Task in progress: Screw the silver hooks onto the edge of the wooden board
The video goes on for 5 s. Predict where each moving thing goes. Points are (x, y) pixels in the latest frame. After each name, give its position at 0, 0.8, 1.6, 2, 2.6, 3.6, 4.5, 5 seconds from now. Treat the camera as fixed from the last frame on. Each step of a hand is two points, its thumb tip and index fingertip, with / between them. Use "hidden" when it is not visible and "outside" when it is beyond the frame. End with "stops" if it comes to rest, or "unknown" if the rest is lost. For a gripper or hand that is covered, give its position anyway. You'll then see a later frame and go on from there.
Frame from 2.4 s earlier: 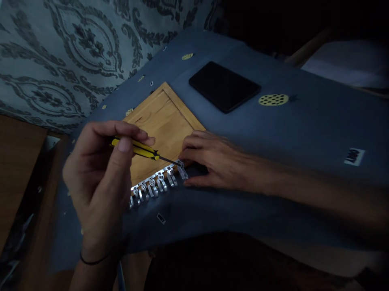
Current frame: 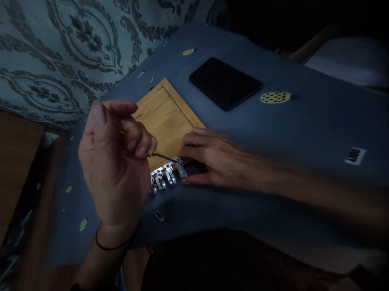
yellow and black screwdriver: (146, 150) (147, 152) (147, 159) (143, 158) (143, 158) (150, 158) (167, 166) (170, 161)
left hand: (98, 84)/(137, 114) (113, 86)/(138, 125) (106, 113)/(138, 136) (100, 118)/(129, 135) (102, 119)/(127, 138) (114, 116)/(136, 138) (129, 131)/(150, 148) (129, 101)/(156, 124)

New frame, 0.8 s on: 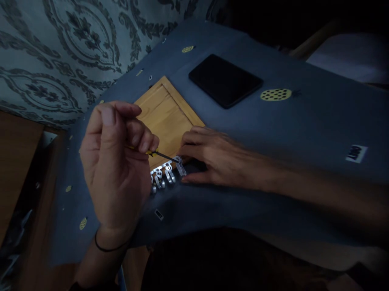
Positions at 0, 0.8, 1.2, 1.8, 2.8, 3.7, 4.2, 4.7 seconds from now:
yellow and black screwdriver: (145, 150) (145, 157) (141, 156) (141, 156) (148, 156) (164, 163) (168, 159) (175, 160)
left hand: (109, 81)/(135, 122) (102, 109)/(135, 133) (96, 116)/(126, 132) (98, 116)/(124, 135) (110, 113)/(133, 136) (124, 127)/(147, 145) (126, 98)/(153, 121) (150, 88)/(171, 106)

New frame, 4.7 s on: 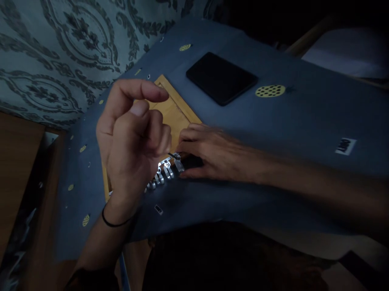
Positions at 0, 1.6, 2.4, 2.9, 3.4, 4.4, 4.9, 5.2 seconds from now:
yellow and black screwdriver: (170, 154) (140, 146) (132, 143) (137, 145) (138, 147) (142, 142) (160, 152) (161, 152)
left hand: (145, 87)/(164, 103) (156, 117)/(152, 119) (149, 131)/(150, 140) (155, 137)/(153, 141) (157, 138)/(157, 145) (150, 127)/(153, 129) (110, 56)/(134, 152) unknown

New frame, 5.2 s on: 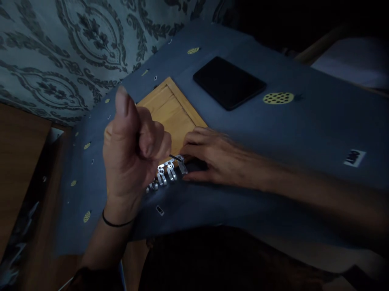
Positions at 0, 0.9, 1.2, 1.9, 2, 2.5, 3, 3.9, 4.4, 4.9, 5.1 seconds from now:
yellow and black screwdriver: (171, 156) (161, 151) (162, 152) (150, 153) (150, 153) (167, 157) (172, 158) (167, 155) (170, 157) (155, 153) (147, 146)

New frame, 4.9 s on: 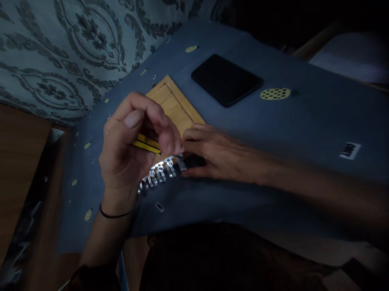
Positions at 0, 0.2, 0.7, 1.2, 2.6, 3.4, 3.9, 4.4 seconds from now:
yellow and black screwdriver: (152, 145) (144, 139) (142, 143) (142, 138) (142, 147) (166, 128) (188, 110) (193, 120)
left hand: (140, 96)/(169, 129) (143, 90)/(179, 122) (132, 91)/(168, 121) (139, 84)/(168, 123) (74, 68)/(125, 113) unknown
right hand: (180, 173)/(181, 160) (179, 174)/(181, 161) (180, 173)/(179, 161) (181, 173)/(181, 162) (180, 173)/(179, 160) (162, 175)/(151, 140) (155, 135)/(150, 90) (183, 116)/(175, 119)

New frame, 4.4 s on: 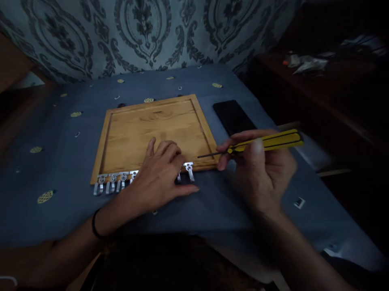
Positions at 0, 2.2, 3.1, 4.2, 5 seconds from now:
yellow and black screwdriver: (255, 145) (200, 143) (169, 147) (198, 146) (191, 149)
left hand: (198, 189)/(186, 163) (196, 175)/(190, 167) (195, 176)/(189, 170) stops
right hand: (249, 139)/(233, 137) (201, 140)/(190, 121) (181, 96)/(203, 154) (204, 119)/(198, 161) unknown

